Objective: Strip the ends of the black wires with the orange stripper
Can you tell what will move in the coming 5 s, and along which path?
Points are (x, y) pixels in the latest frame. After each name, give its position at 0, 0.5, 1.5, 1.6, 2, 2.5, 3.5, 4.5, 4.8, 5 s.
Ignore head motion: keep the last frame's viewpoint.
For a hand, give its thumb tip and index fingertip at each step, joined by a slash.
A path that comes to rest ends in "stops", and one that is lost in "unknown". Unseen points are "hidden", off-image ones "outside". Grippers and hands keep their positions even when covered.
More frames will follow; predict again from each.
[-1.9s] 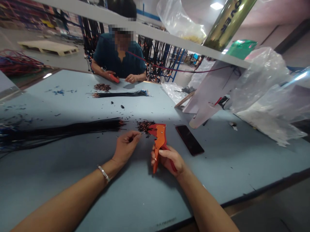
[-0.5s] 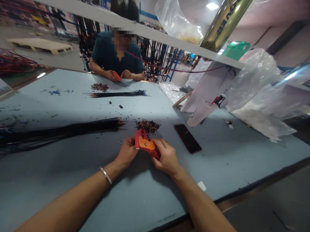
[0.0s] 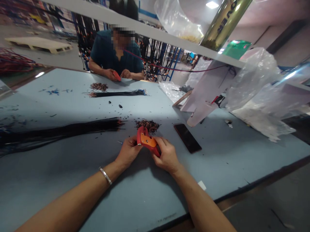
orange wire stripper: (149, 142) (149, 141) (168, 133) (169, 133) (159, 138) (169, 135) (161, 141) (159, 145) stops
left hand: (148, 142)/(150, 141) (149, 140)/(150, 141) (140, 135)/(142, 134) (139, 135)/(142, 133) (141, 135)/(142, 135) (140, 135)/(142, 135) (140, 137)/(143, 136) stops
right hand: (154, 151)/(151, 139) (155, 151)/(151, 142) (164, 139)/(161, 134) (166, 140)/(162, 135) (156, 144)/(154, 142) (160, 140)/(160, 137) (163, 151)/(156, 146) (159, 159)/(153, 154) stops

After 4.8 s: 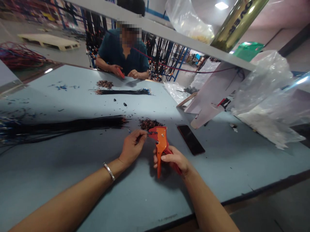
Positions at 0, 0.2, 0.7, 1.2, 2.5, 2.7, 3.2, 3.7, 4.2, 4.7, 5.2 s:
orange wire stripper: (162, 144) (162, 145) (162, 145) (162, 147) (159, 147) (158, 147) (161, 145) (164, 141) (164, 140) (150, 148) (151, 143)
short black wire: (139, 137) (139, 137) (139, 138) (138, 140) (136, 139) (136, 139) (138, 138) (136, 135) (138, 137) (136, 143) (137, 143)
left hand: (146, 135)/(147, 137) (145, 134)/(147, 137) (146, 135)/(148, 137) (145, 137)/(147, 139) (144, 136)/(145, 138) (144, 136)/(145, 138) (145, 136)/(146, 138) (143, 133)/(143, 135) (146, 135)/(147, 136) (151, 145)/(149, 140) (150, 142)/(151, 141)
right hand: (161, 158)/(155, 153) (161, 159)/(155, 153) (161, 160)/(155, 154) (160, 163)/(156, 157) (153, 158)/(158, 163) (152, 157)/(157, 163) (156, 155)/(158, 157) (164, 150)/(158, 147) (159, 153)/(156, 146) (154, 153)/(151, 140) (156, 151)/(154, 138)

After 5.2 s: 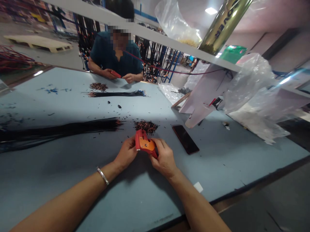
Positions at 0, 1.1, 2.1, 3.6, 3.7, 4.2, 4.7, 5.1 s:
orange wire stripper: (147, 145) (147, 139) (161, 140) stops
short black wire: (132, 146) (136, 141) (142, 149) (130, 159) stops
left hand: (145, 144)/(146, 143) (147, 140)/(145, 143) (150, 146)/(151, 149) (93, 140)/(94, 143) (104, 135)/(106, 137) (124, 131)/(128, 130) (121, 142)/(122, 143) (121, 141)/(122, 142)
right hand: (152, 153)/(150, 140) (152, 147)/(152, 144) (160, 145)/(156, 144) stops

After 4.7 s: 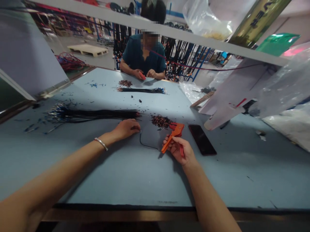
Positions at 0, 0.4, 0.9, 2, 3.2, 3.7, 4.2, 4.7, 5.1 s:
short black wire: (144, 145) (144, 145) (144, 144) (147, 142) (144, 124) (144, 126) (147, 127) stops
left hand: (138, 130)/(139, 131) (138, 129)/(138, 130) (149, 130)/(148, 130) (150, 139)/(149, 140) (149, 117)/(146, 121) (151, 119)/(150, 123) (152, 120)/(150, 121) (152, 121)/(151, 123) (153, 121)/(151, 125)

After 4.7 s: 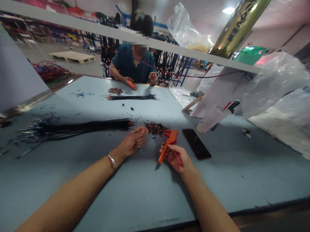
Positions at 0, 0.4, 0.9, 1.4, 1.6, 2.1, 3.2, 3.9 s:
left hand: (146, 131)/(146, 133) (147, 131)/(146, 134) (147, 130)/(146, 134) (150, 133)/(148, 134) (150, 133)/(149, 136) (150, 134)/(148, 136) (150, 138)/(149, 140) (152, 138)/(150, 141)
right hand: (167, 146)/(165, 144) (166, 147)/(164, 145) (165, 154)/(158, 148) (163, 154)/(160, 148) (163, 153)/(161, 148) (166, 151)/(162, 147) (166, 149)/(162, 146) (165, 147)/(163, 142)

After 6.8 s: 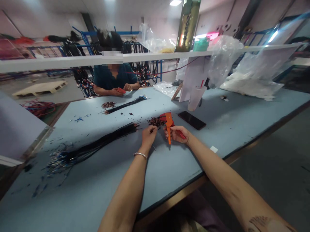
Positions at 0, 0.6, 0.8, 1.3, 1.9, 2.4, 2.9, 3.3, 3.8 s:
orange wire stripper: (169, 125) (169, 125) (168, 125) (167, 124) (167, 126) (168, 125) (168, 128) (174, 125) (161, 137)
left hand: (156, 128)/(158, 130) (157, 129)/(159, 130) (156, 128)/(158, 130) (155, 126)/(155, 128) (156, 128)/(156, 132) (151, 125)/(152, 128) stops
right hand: (170, 129)/(166, 128) (170, 129)/(165, 128) (168, 129)/(165, 128) (165, 129)/(162, 127) (167, 130)/(162, 128) (170, 130)/(164, 129) (174, 134)/(162, 133) (174, 134)/(169, 126) (171, 135)/(164, 127)

